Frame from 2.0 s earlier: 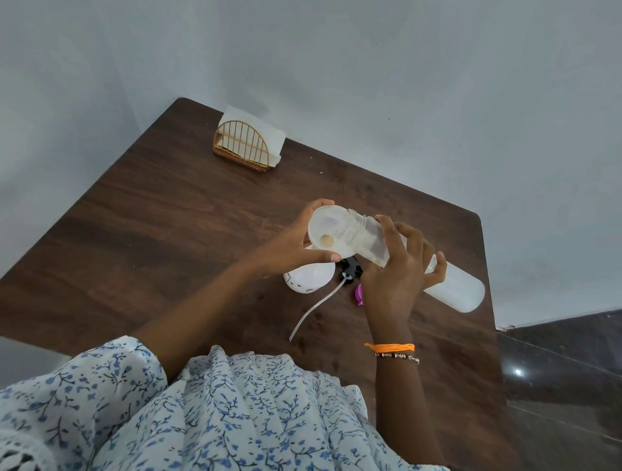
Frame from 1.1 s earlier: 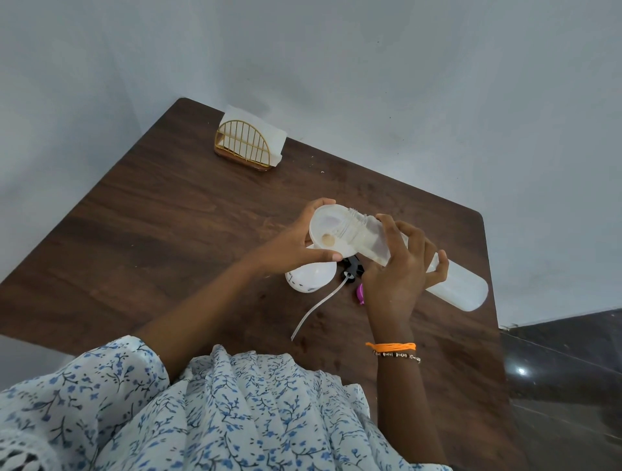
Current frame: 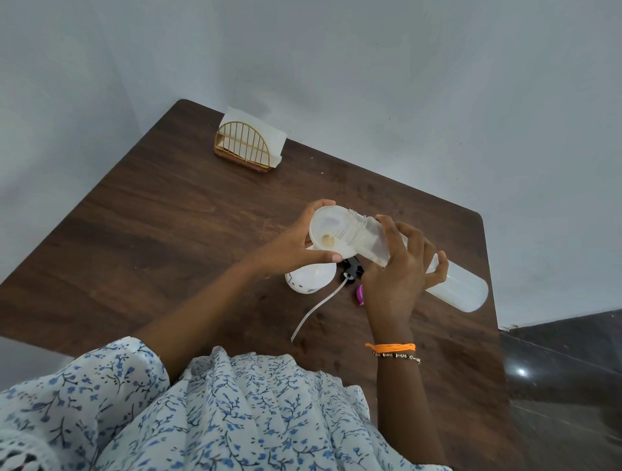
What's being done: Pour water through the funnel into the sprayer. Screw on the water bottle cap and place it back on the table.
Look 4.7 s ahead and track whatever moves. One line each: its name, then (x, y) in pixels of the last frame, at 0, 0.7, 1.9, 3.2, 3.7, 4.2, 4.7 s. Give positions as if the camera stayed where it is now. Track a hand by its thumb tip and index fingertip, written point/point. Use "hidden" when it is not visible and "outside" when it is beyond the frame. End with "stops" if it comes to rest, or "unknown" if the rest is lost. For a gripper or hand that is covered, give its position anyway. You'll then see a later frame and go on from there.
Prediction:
clear water bottle: (415, 262) (414, 263) (413, 264) (402, 144) (399, 152) (398, 143) (402, 113)
purple bottle cap: (361, 294) (361, 294) (361, 294) (361, 294) (360, 289) (423, 224) (540, 27)
left hand: (342, 258)/(335, 205) (342, 260)/(334, 206) (342, 260)/(335, 206) (390, 207)/(384, 160) (384, 213)/(384, 167) (386, 199)/(382, 155) (392, 166)/(383, 116)
right hand: (372, 265)/(379, 218) (374, 268)/(378, 219) (377, 267)/(384, 220) (459, 132)/(445, 119) (354, 298)/(362, 275) (407, 215)/(416, 204) (574, 1)/(554, 19)

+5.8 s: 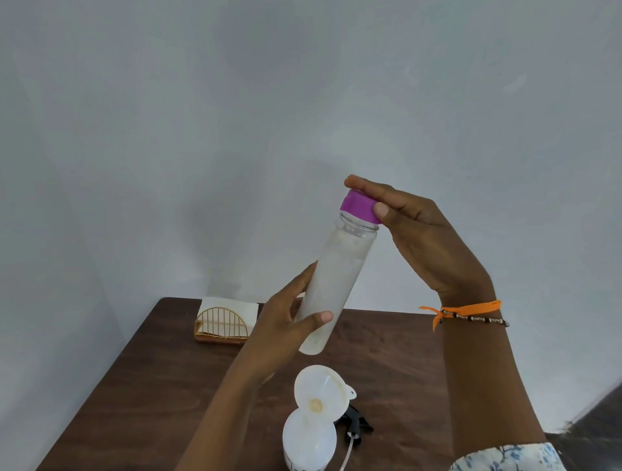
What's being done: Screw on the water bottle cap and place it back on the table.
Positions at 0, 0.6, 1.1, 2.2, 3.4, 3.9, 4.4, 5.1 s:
clear water bottle: (336, 277) (341, 283) (347, 295) (341, 308) (336, 302) (327, 290) (339, 307) (329, 287)
purple bottle cap: (362, 207) (363, 204) (360, 216) (342, 219) stops
left hand: (335, 308)/(323, 259) (343, 312)/(324, 267) (347, 327)/(343, 282) (339, 332)/(344, 298) (348, 319)/(341, 291) (346, 308)/(320, 277) (348, 324)/(345, 297) (344, 309)/(323, 271)
right hand: (374, 204)/(354, 175) (349, 209)/(345, 180) (371, 201)/(344, 193) (362, 195)/(327, 192) (344, 217)/(332, 205) (322, 217)/(332, 208) (340, 224)/(331, 211) (352, 208)/(340, 210)

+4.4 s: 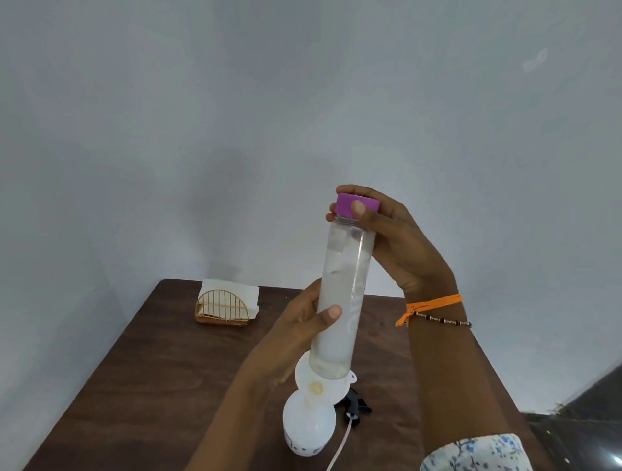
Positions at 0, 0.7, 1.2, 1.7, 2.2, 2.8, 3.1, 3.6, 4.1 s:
clear water bottle: (343, 291) (334, 271) (330, 272) (339, 268) (353, 299) (348, 278) (329, 258) (291, 280) (286, 285)
purple bottle cap: (357, 206) (351, 206) (339, 200) (358, 202) (379, 217) (366, 202) (350, 201) (298, 254) (291, 260)
left hand: (353, 309)/(349, 282) (348, 294)/(327, 255) (345, 288)/(322, 254) (355, 290)/(329, 249) (360, 316)/(357, 281) (356, 291)/(347, 258) (326, 279)/(310, 250) (279, 313)/(279, 304) (278, 318)/(279, 310)
right hand: (347, 206)/(337, 193) (360, 189)/(347, 191) (397, 200)/(376, 197) (383, 203)/(374, 186) (367, 209)/(343, 187) (349, 190)/(346, 186) (335, 195)/(342, 183) (287, 262)/(295, 244) (281, 266)/(291, 251)

